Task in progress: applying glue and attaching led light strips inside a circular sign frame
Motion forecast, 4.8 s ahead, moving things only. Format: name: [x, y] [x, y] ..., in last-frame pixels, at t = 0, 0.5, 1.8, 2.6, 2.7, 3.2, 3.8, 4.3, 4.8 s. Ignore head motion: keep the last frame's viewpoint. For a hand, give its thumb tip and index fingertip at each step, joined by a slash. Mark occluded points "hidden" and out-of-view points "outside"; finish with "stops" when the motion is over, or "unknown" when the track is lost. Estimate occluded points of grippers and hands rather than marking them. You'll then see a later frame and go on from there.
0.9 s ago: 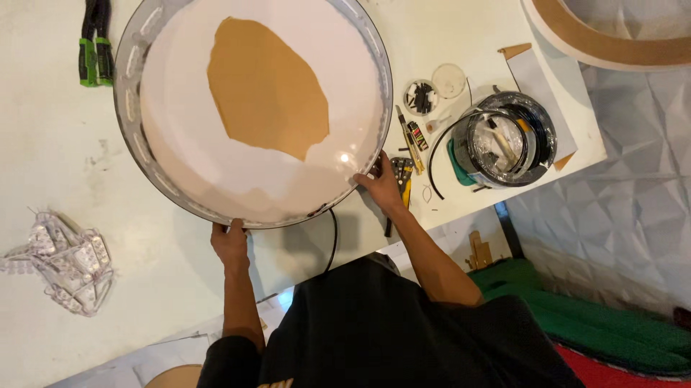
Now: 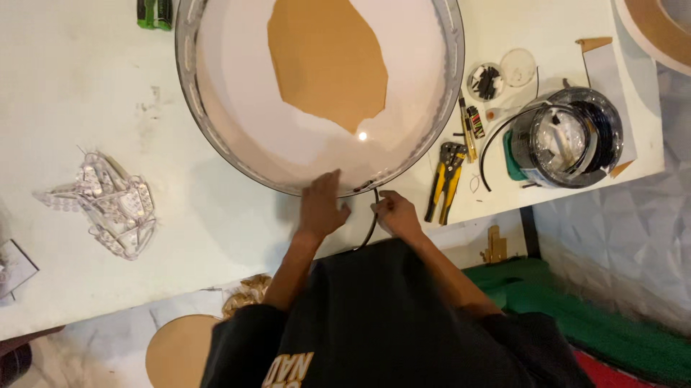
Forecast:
small white glue bottle: [498, 113] [498, 113] hidden [497, 131] [470, 133] [391, 151] [375, 149] [365, 158] [369, 152]
left hand: [343, 204]/[339, 169] [349, 197]/[353, 186] [341, 198]/[344, 191] [341, 196]/[343, 192] [341, 196]/[342, 193] [339, 199]/[344, 186] [335, 196]/[340, 187] [336, 199]/[340, 190] [319, 180]/[318, 172]
right hand: [378, 207]/[378, 193] [375, 203]/[379, 195] [477, 151]/[489, 144] [486, 124]/[484, 125] [461, 123]/[458, 123] [384, 161]/[397, 151] [383, 143]/[374, 142] [370, 143]/[362, 149] [377, 142]/[369, 144]

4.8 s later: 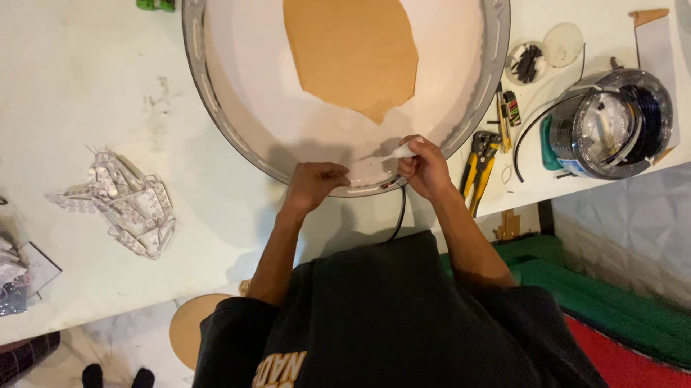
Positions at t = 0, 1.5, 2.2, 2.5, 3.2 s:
left hand: [348, 182]/[347, 173] [313, 223]/[309, 213] [319, 227]/[308, 213] [314, 231]/[303, 223] [355, 213]/[343, 201]

